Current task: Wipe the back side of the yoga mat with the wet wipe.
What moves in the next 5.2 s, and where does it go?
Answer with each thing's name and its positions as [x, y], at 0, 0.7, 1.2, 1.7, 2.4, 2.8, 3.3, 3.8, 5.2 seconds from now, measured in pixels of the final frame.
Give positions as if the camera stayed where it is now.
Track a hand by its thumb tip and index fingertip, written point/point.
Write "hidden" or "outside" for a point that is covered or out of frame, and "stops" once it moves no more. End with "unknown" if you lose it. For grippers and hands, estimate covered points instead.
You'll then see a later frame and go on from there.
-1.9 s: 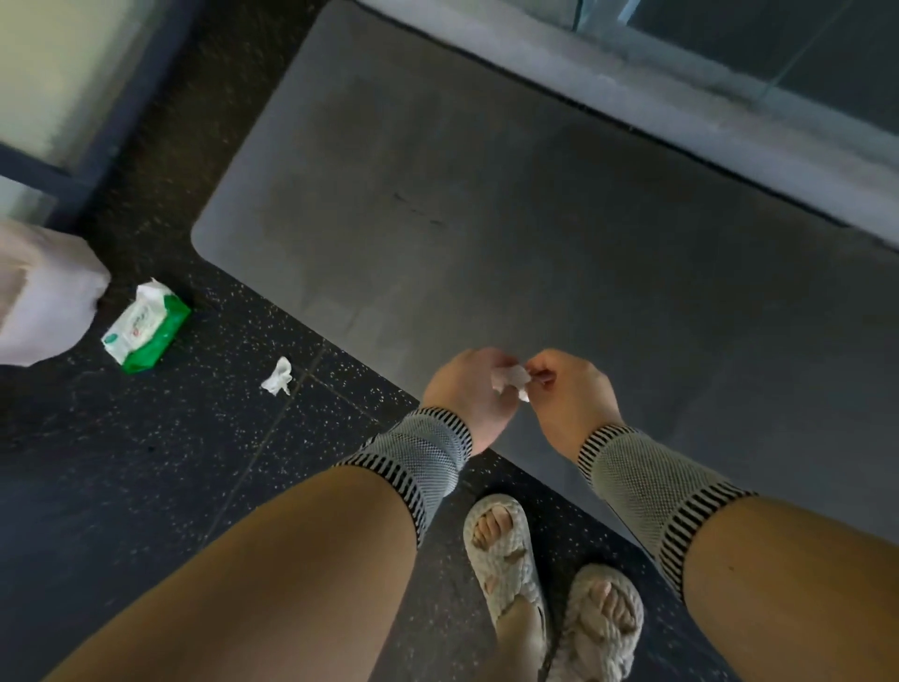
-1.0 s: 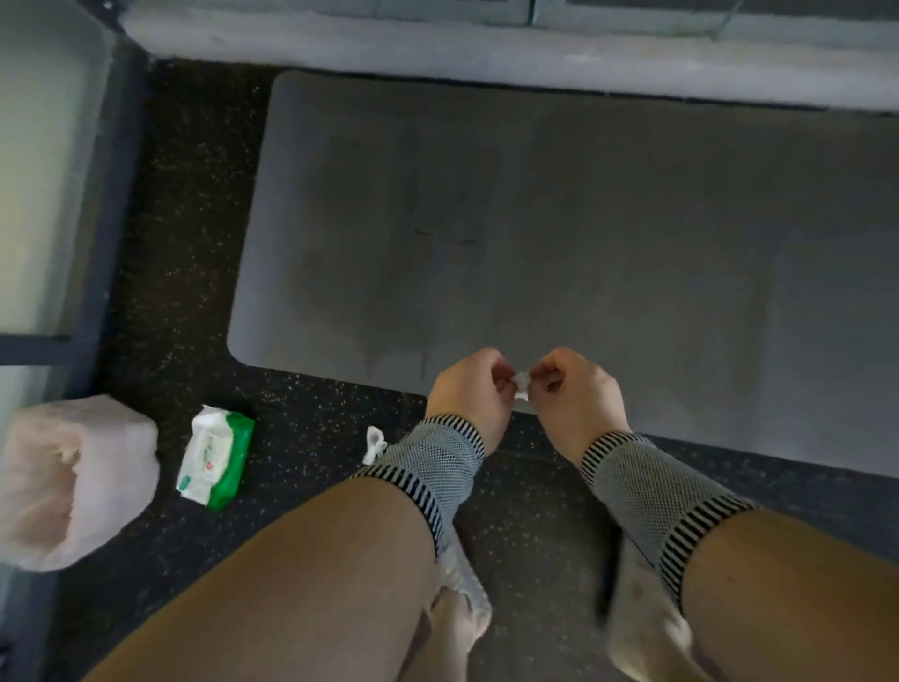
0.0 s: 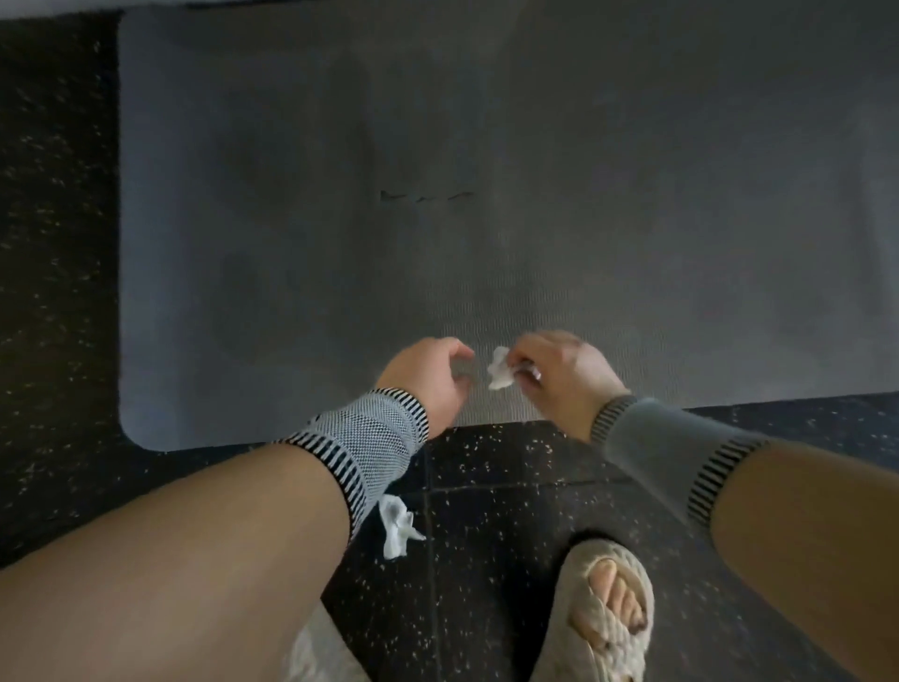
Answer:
crumpled white wet wipe: [503, 368] [507, 334] [520, 256] [520, 331] [492, 374] [476, 403] [507, 372] [515, 398] [456, 200]
left hand: [472, 373]/[472, 355] [472, 334]/[456, 261] [471, 337]/[462, 281] [473, 362]/[462, 293] [454, 374]/[454, 308] [455, 373]/[456, 306] [454, 376]/[455, 308] [455, 365]/[455, 309] [446, 290]/[438, 242]
right hand: [515, 370]/[510, 362] [522, 322]/[513, 326] [530, 253]/[523, 250] [542, 328]/[530, 324] [507, 371]/[491, 371] [485, 401]/[468, 399] [519, 370]/[504, 371] [536, 404]/[511, 401] [466, 193]/[456, 189]

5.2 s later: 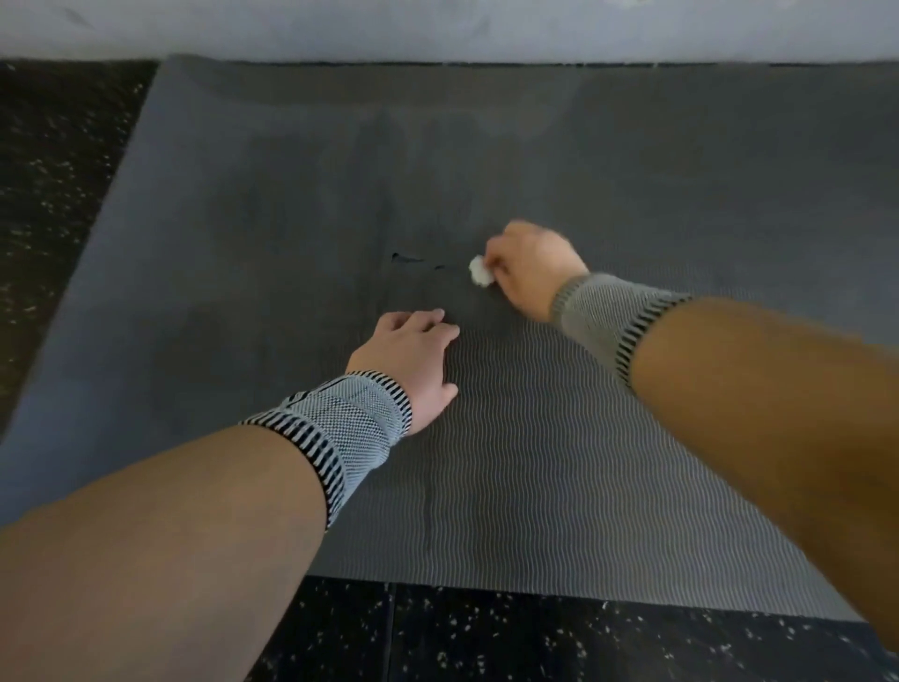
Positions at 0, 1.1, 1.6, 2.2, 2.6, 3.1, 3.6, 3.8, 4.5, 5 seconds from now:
crumpled white wet wipe: [482, 271] [534, 253] [500, 227] [564, 346] [507, 269] [477, 162] [485, 93] [474, 157] [496, 123] [529, 128]
left hand: [456, 380]/[453, 319] [457, 359]/[467, 322] [474, 331]/[462, 317] [471, 300]/[458, 245] [451, 272]/[464, 247] [474, 235]/[443, 170] [488, 254]/[451, 173] stops
right hand: [495, 264]/[484, 259] [545, 253]/[543, 258] [513, 215]/[505, 220] [562, 340]/[584, 341] [517, 263]/[517, 270] [487, 161]/[467, 164] [501, 93]/[486, 101] [492, 152]/[481, 160] [514, 117]/[502, 122] [544, 120]/[534, 124]

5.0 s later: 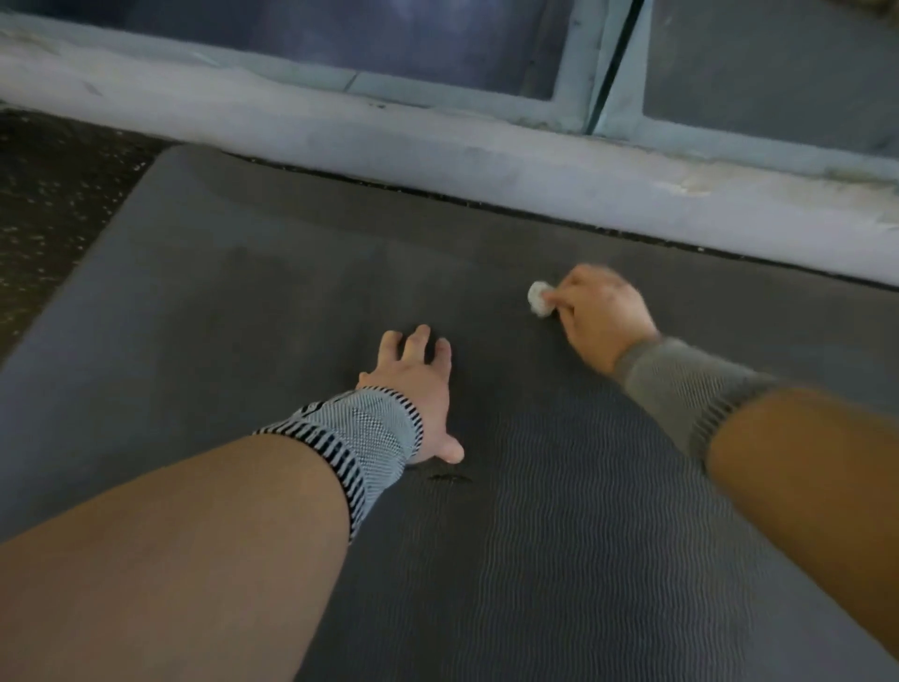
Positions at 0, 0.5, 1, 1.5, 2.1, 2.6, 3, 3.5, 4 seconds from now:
crumpled white wet wipe: [541, 298] [505, 304] [469, 287] [415, 319] [437, 213] [387, 287] [402, 335] [463, 281] [380, 419]
left hand: [457, 449]/[441, 333] [460, 452]/[443, 334] [399, 409]/[377, 314] [398, 409]/[370, 315] [396, 414]/[370, 320] [396, 414]/[370, 320] [397, 411]/[370, 316] [398, 407]/[371, 314] [366, 430]/[342, 346]
right hand: [558, 297]/[548, 293] [520, 304]/[512, 304] [479, 292]/[464, 295] [434, 319]/[427, 323] [445, 221]/[439, 205] [403, 278]/[394, 271] [414, 332]/[410, 326] [476, 286]/[473, 274] [394, 429]/[388, 428]

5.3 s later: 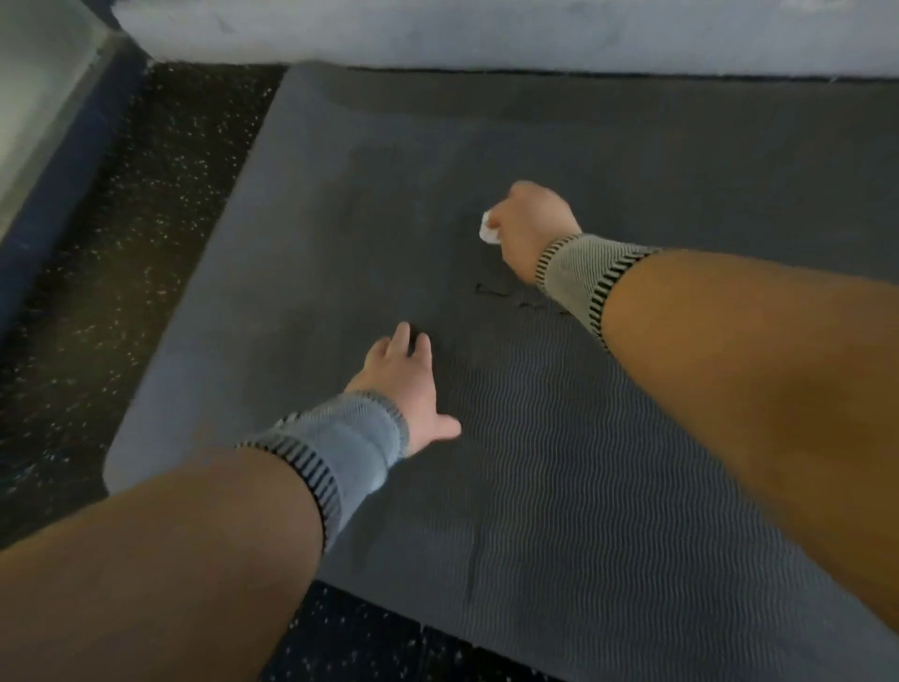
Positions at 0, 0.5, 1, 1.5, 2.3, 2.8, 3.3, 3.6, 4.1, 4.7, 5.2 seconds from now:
crumpled white wet wipe: [489, 228] [442, 302] [444, 406] [498, 356] [545, 351] [569, 343] [530, 498] [551, 409] [493, 508] [502, 389] [531, 455]
left hand: [457, 418]/[422, 323] [459, 427]/[420, 325] [461, 426]/[422, 324] [459, 424]/[422, 330] [443, 470]/[433, 370] [443, 465]/[434, 368] [440, 466]/[431, 369] [442, 465]/[433, 368] [443, 465]/[433, 367] [410, 516]/[420, 435] [407, 501]/[410, 426]
right hand: [507, 230]/[496, 237] [460, 313]/[449, 308] [449, 416]/[448, 412] [524, 358]/[506, 360] [573, 357]/[551, 363] [593, 350]/[577, 347] [548, 510]/[532, 508] [575, 423]/[553, 421] [523, 521]/[488, 513] [521, 402]/[513, 392] [548, 446]/[519, 440]

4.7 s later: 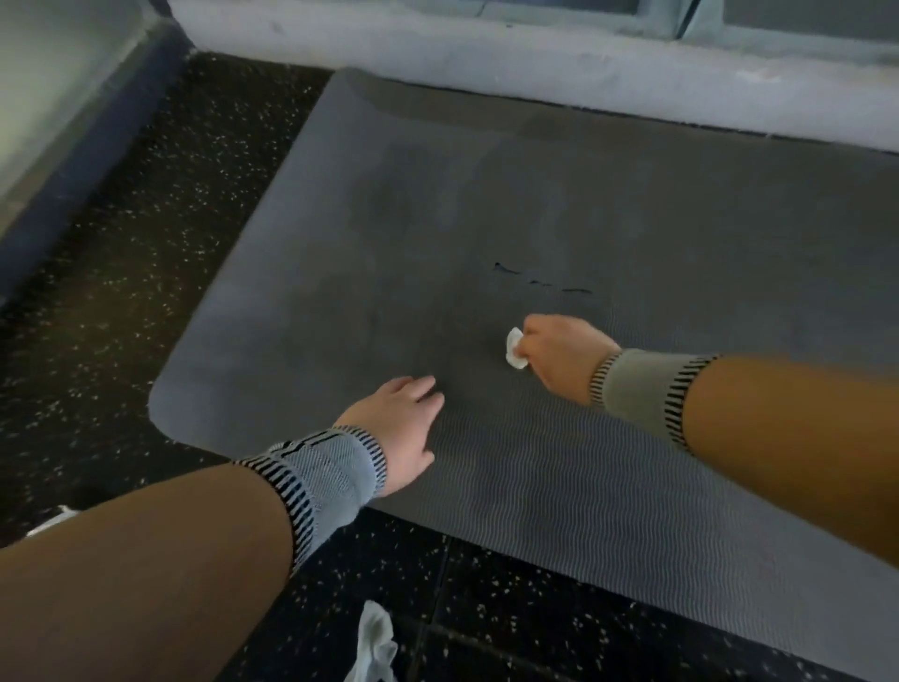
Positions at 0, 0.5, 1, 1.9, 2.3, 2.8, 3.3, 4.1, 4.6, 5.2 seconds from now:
crumpled white wet wipe: [515, 347] [546, 389] [468, 407] [438, 514] [456, 528] [516, 437] [520, 516] [466, 453] [403, 521] [420, 433]
left hand: [437, 446]/[444, 382] [433, 435]/[436, 376] [420, 444]/[435, 386] [403, 508]/[437, 465] [419, 523]/[458, 496] [433, 526]/[478, 509] [437, 524]/[479, 512] [348, 491]/[391, 459] stops
right hand: [532, 357]/[523, 352] [561, 380]/[536, 378] [482, 416]/[469, 405] [446, 530]/[431, 515] [474, 540]/[457, 532] [532, 442]/[519, 443] [533, 526]/[521, 522] [480, 454]/[470, 442] [412, 529]/[396, 524] [433, 441]/[423, 433]

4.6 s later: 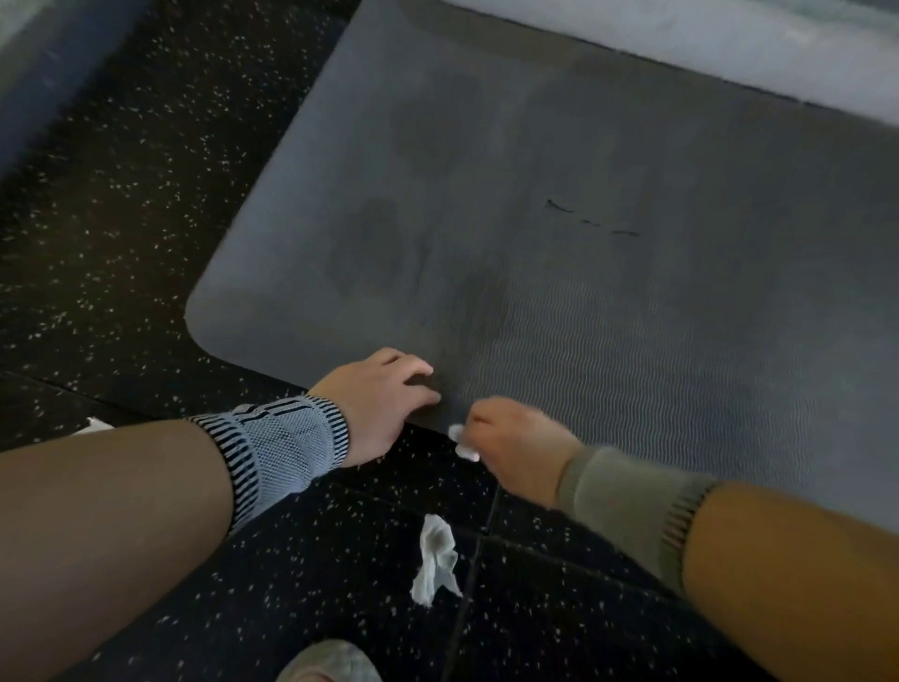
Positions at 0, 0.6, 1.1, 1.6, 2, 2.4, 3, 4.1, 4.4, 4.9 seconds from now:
crumpled white wet wipe: [462, 442] [474, 360] [432, 432] [430, 377] [455, 321] [462, 307] [447, 341] [503, 225] [508, 256] [519, 276]
left hand: [407, 407]/[447, 383] [404, 410]/[447, 384] [383, 390]/[418, 366] [378, 388]/[418, 364] [391, 374]/[414, 369] [418, 324]/[437, 307] [422, 326]/[438, 322] [435, 302]/[443, 269] [463, 307]/[442, 271] [467, 309]/[441, 272]
right hand: [472, 448]/[454, 445] [489, 368]/[476, 361] [449, 442]/[429, 435] [445, 372]/[434, 372] [466, 327]/[455, 324] [472, 303]/[462, 300] [448, 344]/[438, 350] [509, 225]/[499, 233] [523, 261]/[497, 262] [528, 285]/[514, 289]

